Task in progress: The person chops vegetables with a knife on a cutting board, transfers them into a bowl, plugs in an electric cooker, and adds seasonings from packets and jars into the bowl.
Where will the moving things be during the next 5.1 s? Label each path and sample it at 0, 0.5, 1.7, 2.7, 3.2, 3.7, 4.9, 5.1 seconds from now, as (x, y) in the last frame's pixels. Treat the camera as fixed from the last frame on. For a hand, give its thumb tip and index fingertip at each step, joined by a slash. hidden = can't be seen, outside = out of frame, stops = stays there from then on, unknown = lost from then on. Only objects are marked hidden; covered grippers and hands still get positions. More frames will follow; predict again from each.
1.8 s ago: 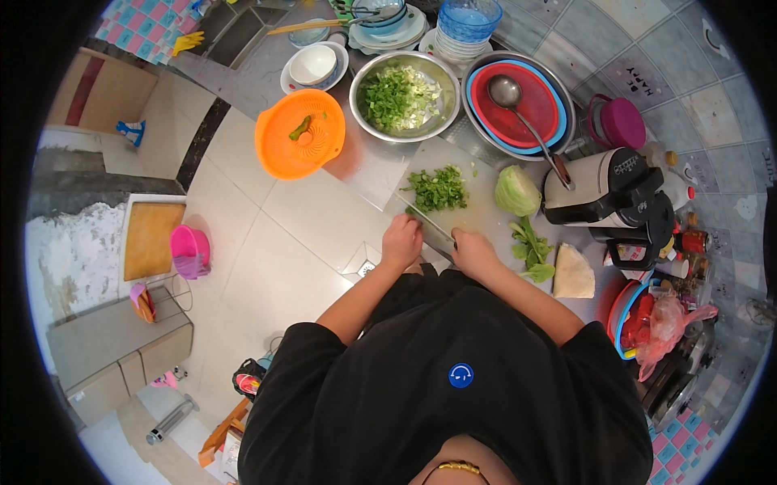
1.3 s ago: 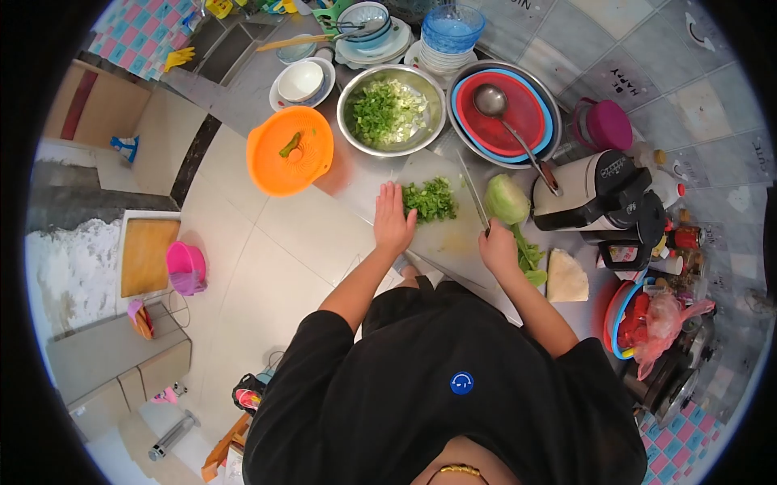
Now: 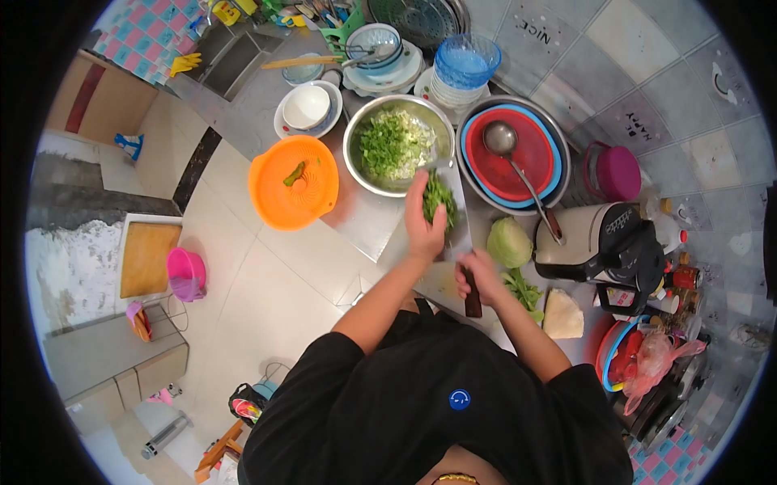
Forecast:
cleaver with dark wooden handle: (458, 230) (439, 152) (428, 161) (464, 207) (459, 278) (447, 283) (400, 188) (422, 202)
pile of chopped green vegetables: (438, 201) (396, 129) hidden hidden hidden hidden hidden hidden
piece of orange carrot: (299, 186) (299, 186) (299, 186) (299, 186) (299, 186) (299, 186) (319, 177) (324, 175)
left hand: (443, 207)/(426, 176) (405, 124)/(396, 117) (412, 122)/(403, 107) (387, 166)/(388, 161) (423, 290)/(420, 275) (428, 285)/(426, 276) (296, 184)/(298, 174) (318, 185)/(318, 167)
right hand: (457, 254)/(459, 263) (457, 157)/(456, 185) (463, 172)/(462, 159) (479, 248)/(482, 251) (484, 304)/(489, 301) (459, 310)/(460, 314) (402, 224)/(406, 232) (424, 242)/(427, 246)

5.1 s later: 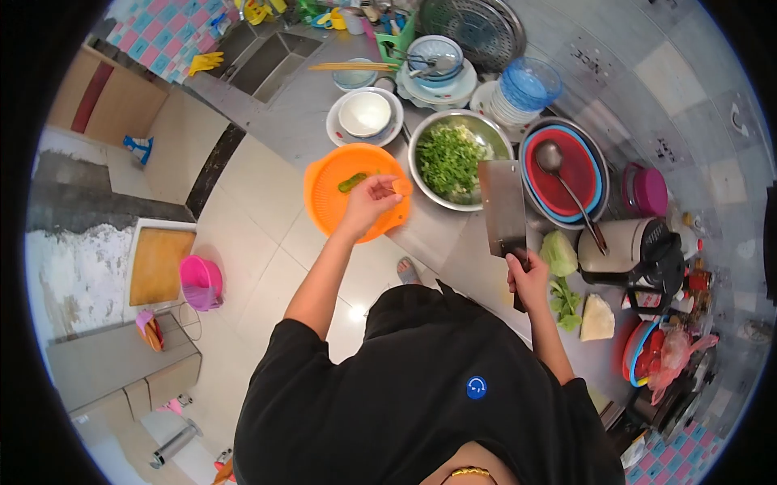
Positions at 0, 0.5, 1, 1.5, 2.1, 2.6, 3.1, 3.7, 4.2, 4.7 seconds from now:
cleaver with dark wooden handle: (505, 218) (512, 267) (497, 274) (497, 277) (484, 261) (492, 273) (474, 256) (486, 270) (470, 256) (485, 264)
piece of orange carrot: (401, 187) (478, 269) stops
left hand: (398, 197)/(396, 178) (483, 269)/(477, 266) (480, 264)/(478, 263) stops
right hand: (508, 256)/(508, 259) (527, 301)/(527, 296) (519, 301)/(517, 289) (520, 309)/(520, 298) (505, 294)/(504, 281) (516, 303)/(515, 292) (499, 287)/(497, 276) (513, 301)/(511, 288) (500, 284)/(497, 275) (511, 295)/(510, 288)

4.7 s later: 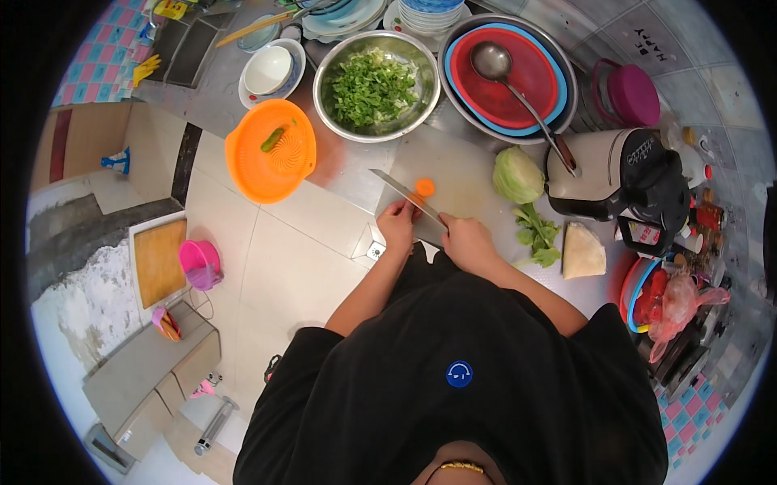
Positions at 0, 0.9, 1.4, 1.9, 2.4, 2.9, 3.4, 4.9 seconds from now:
cleaver with dark wooden handle: (409, 200) (407, 193) (396, 184) (405, 192) (394, 185) (405, 188) (404, 177) (400, 177)
right hand: (446, 234)/(446, 225) (441, 228)/(436, 213) (433, 218)/(428, 204) (438, 227)/(436, 215) (432, 220)/(429, 207) (439, 224)/(440, 216) (433, 216)/(433, 207) (430, 216)/(429, 202)

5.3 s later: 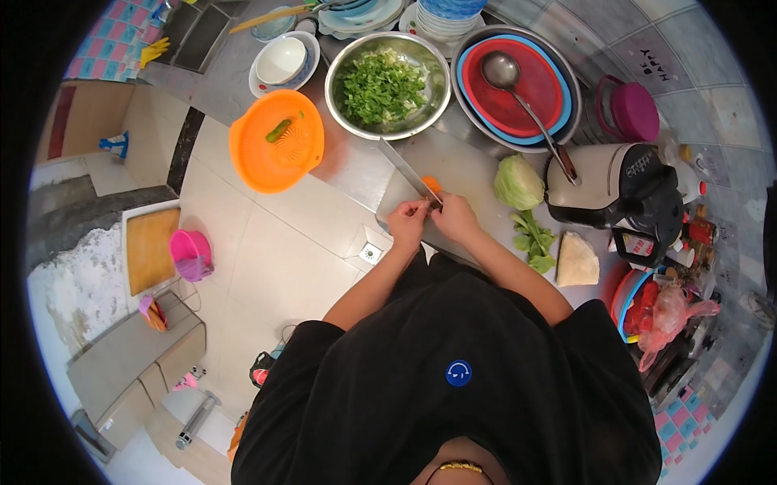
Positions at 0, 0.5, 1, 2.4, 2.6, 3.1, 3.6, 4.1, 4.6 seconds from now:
cleaver with dark wooden handle: (408, 171) (398, 184) (446, 177) (451, 192) (438, 196) (423, 200) (413, 201) stops
piece of orange carrot: (430, 192) (429, 188) (430, 190) (420, 201) (417, 202) (412, 202) (414, 197) (417, 194) (421, 194)
left hand: (424, 199)/(423, 203) (420, 204)/(418, 202) (435, 200)/(426, 188) (426, 209)/(423, 191) (419, 213)/(415, 201) (421, 212)/(424, 201) (416, 212)/(419, 201) stops
right hand: (435, 210)/(435, 201) (430, 222)/(432, 208) (469, 217)/(467, 203) (475, 229)/(473, 217) (462, 229)/(460, 218) (453, 231)/(452, 221) (449, 228)/(449, 219) stops

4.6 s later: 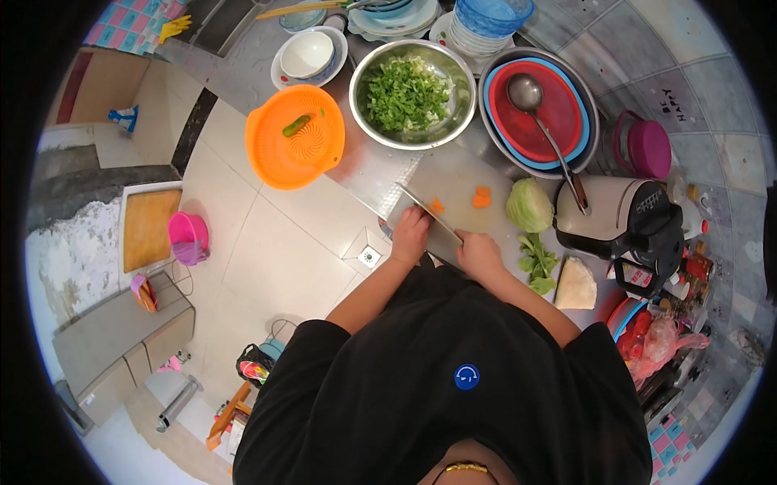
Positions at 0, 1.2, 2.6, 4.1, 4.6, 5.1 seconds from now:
cleaver with dark wooden handle: (429, 213) (429, 207) (421, 208) (427, 205) (454, 200) (490, 198)
left hand: (425, 225)/(431, 217) (423, 225)/(428, 217) (420, 226)/(425, 217) (416, 220)/(421, 214) (412, 168)/(447, 186) (447, 215)/(452, 202)
right hand: (463, 247)/(457, 233) (456, 241)/(449, 230) (448, 242)/(444, 231) (457, 242)/(456, 231) (468, 245)/(469, 246) (494, 242)/(496, 245)

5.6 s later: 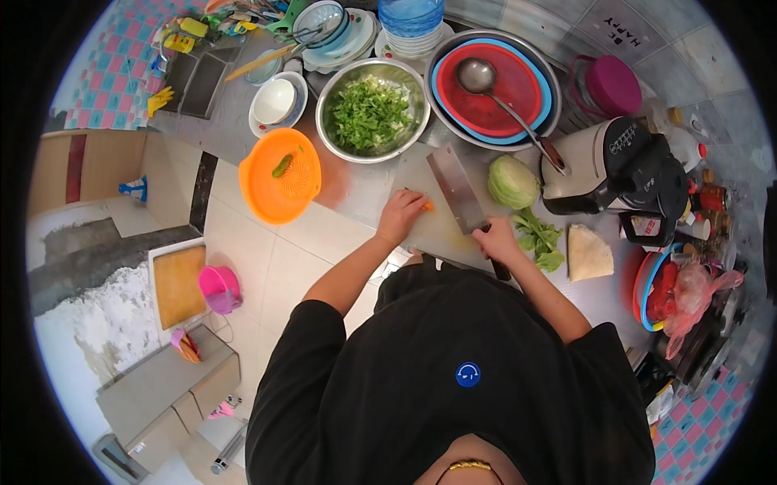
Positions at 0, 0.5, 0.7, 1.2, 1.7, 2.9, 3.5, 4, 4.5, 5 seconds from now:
cleaver with dark wooden handle: (458, 193) (438, 194) (426, 194) (449, 194) (435, 195) (417, 203) (414, 207) (415, 208) (431, 226) (444, 243)
piece of orange carrot: (426, 205) (421, 204) (419, 205) (428, 204) (429, 202) (422, 200) (424, 201) (426, 196) (426, 196) (443, 193)
left hand: (422, 212)/(426, 196) (415, 216)/(414, 194) (414, 216)/(414, 195) (431, 219)/(430, 198) (430, 212)/(424, 200) (415, 214)/(417, 207) (411, 221)/(413, 213) (404, 229)/(407, 222) (397, 211)/(397, 206) (448, 212)/(445, 193)
right hand: (474, 232)/(476, 235) (449, 236)/(452, 234) (440, 236)/(443, 234) (460, 236)/(465, 235) (449, 234)/(451, 230) (440, 239)/(440, 233) (439, 244)/(438, 238) (441, 244)/(442, 241) (465, 243)/(464, 225) (478, 248)/(465, 228)

